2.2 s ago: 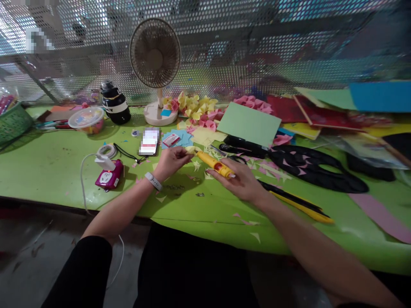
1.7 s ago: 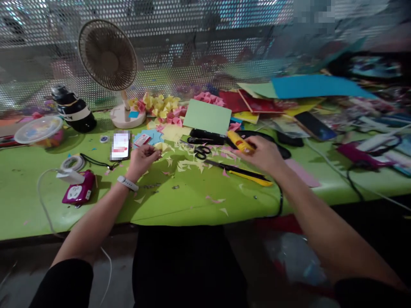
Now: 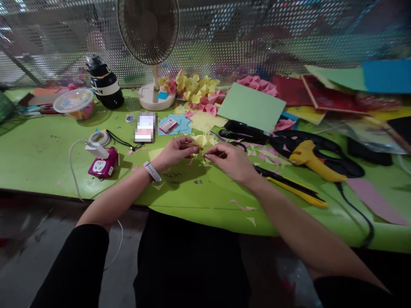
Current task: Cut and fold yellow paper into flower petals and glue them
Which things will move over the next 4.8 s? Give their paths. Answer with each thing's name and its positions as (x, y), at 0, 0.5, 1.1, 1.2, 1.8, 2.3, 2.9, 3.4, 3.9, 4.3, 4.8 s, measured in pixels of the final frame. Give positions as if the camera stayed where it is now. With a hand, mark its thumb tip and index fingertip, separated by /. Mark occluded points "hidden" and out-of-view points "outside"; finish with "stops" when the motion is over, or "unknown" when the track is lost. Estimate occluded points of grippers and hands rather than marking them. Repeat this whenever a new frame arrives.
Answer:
yellow paper flower: (200, 141) (200, 143) (204, 150) (204, 150) (193, 141) (198, 142) (198, 147) (199, 148) stops
left hand: (199, 150)/(195, 146) (200, 151)/(193, 146) (200, 156)/(195, 150) (200, 157)/(195, 151) (195, 146)/(189, 146) (197, 147)/(193, 148) (196, 151)/(192, 154) (197, 152)/(195, 155) (198, 152)/(197, 155) (198, 153)/(197, 156) (198, 155)/(197, 161)
right hand: (203, 154)/(204, 157) (203, 155)/(204, 158) (201, 160)/(206, 160) (201, 160)/(206, 160) (203, 154)/(204, 152) (202, 153)/(200, 153) (203, 155)/(202, 156) (204, 155)/(203, 156) (204, 154)/(202, 154) (204, 155)/(205, 154) (206, 154)/(209, 145)

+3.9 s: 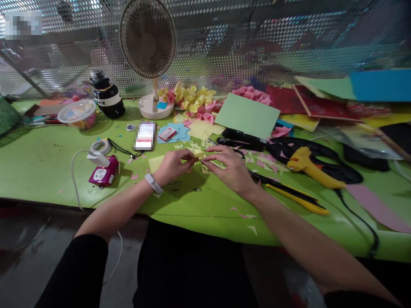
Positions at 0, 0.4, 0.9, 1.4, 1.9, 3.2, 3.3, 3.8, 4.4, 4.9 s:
yellow paper flower: (199, 156) (200, 155) (201, 157) (202, 157) (203, 157) (199, 161) (204, 130) hidden hidden hidden
left hand: (197, 160)/(196, 163) (197, 160)/(197, 164) (198, 163)/(197, 168) (199, 164)/(198, 166) (200, 164)/(198, 165) (181, 143)/(183, 138) (183, 147)/(187, 143) (199, 174)/(206, 174) (206, 190)/(211, 192) (201, 184)/(208, 185)
right hand: (204, 162)/(202, 162) (203, 163)/(204, 162) (205, 162)/(207, 153) (205, 163)/(204, 153) (205, 161)/(203, 153) (204, 153)/(207, 155) (211, 125)/(212, 128) (188, 129)/(186, 129) (164, 168)/(168, 161) (195, 137)/(195, 130)

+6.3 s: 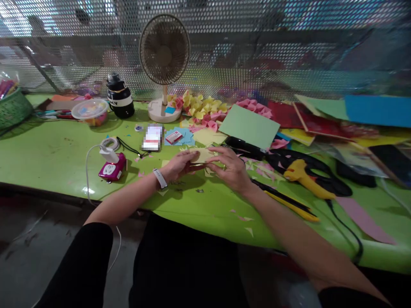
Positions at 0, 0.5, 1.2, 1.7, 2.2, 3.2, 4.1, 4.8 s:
yellow paper square: (202, 158) (205, 159) (204, 160) (204, 160) (204, 159) (204, 156) (216, 145) (204, 157)
left hand: (199, 154)/(199, 156) (211, 167)/(212, 163) (212, 166)/(212, 165) (213, 164)/(211, 164) (212, 163)/(211, 162) (207, 160)/(204, 164) (200, 151)/(197, 153) (202, 154)/(198, 159)
right hand: (206, 165)/(205, 163) (211, 161)/(213, 162) (209, 162)/(215, 162) (209, 161)/(216, 153) (213, 157)/(215, 160) (207, 163)/(210, 166) (218, 153)/(221, 158) (213, 164)/(207, 158)

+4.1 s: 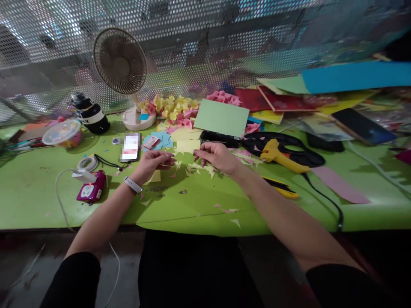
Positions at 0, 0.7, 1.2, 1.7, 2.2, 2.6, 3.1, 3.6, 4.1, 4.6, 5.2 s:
yellow paper square: (187, 146) (179, 160) (180, 163) (182, 166) (182, 166) (184, 166) (181, 166) (184, 165) (181, 163) (183, 158) (178, 158)
left hand: (173, 156)/(173, 158) (176, 158)/(175, 164) (184, 168)/(181, 172) (187, 173)/(185, 175) (188, 171)/(183, 177) (188, 172)/(184, 177) (188, 172)/(184, 177) (187, 171)/(183, 176) (183, 172)/(178, 177) (179, 160)/(177, 162) (177, 163)/(173, 159)
right hand: (191, 154)/(195, 158) (189, 165)/(181, 161) (185, 166)/(184, 167) (184, 164)/(187, 165) (183, 165)/(186, 165) (185, 160)/(190, 159) (181, 165)/(188, 169) (182, 162)/(190, 166) (182, 168)/(178, 158) (185, 163)/(178, 148) (213, 160)/(215, 156)

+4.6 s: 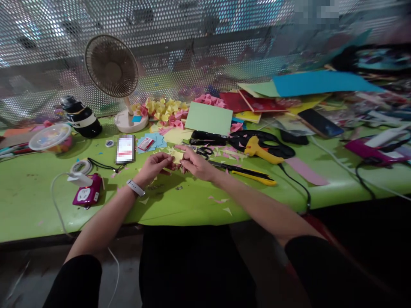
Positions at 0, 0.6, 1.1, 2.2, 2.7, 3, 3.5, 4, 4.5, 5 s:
yellow paper square: (177, 157) (173, 157) (171, 154) (167, 152) (166, 152) (166, 153) (166, 153) (168, 154) (170, 156) (171, 157)
black scissors: (202, 151) (198, 153) (202, 151) (186, 157) (183, 164) stops
left hand: (174, 158)/(172, 161) (172, 162)/(168, 158) (172, 161)/(169, 162) (169, 153)/(166, 158) stops
right hand: (180, 161)/(173, 148) (204, 158)/(206, 154) (206, 156)/(207, 152) (184, 165)/(188, 165) (180, 173)/(185, 173) (179, 172)/(186, 173) stops

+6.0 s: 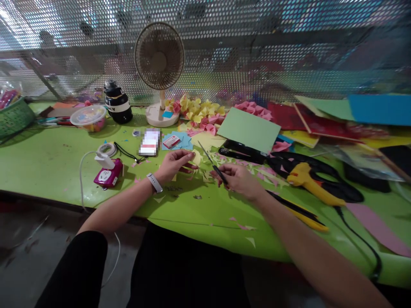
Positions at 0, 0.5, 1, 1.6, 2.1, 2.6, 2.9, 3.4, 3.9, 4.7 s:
yellow paper square: (195, 157) (197, 156) (197, 158) (202, 161) (211, 159) (204, 171) (202, 174) (194, 177) stops
left hand: (196, 155)/(193, 157) (190, 151)/(192, 154) (192, 154)/(195, 152) (198, 163)/(201, 156) (202, 169)/(209, 155) (203, 175)/(206, 165) (200, 174)/(203, 167) (179, 144)/(181, 142) (182, 148)/(184, 148) (183, 150)/(186, 149)
right hand: (208, 174)/(215, 178) (213, 171)/(216, 170) (215, 170)/(220, 170) (215, 168)/(219, 165) (212, 165)/(212, 158) (208, 175)/(206, 156) (205, 176)/(203, 159) (209, 165)/(208, 160) (209, 146)/(208, 141) (208, 140)/(200, 139)

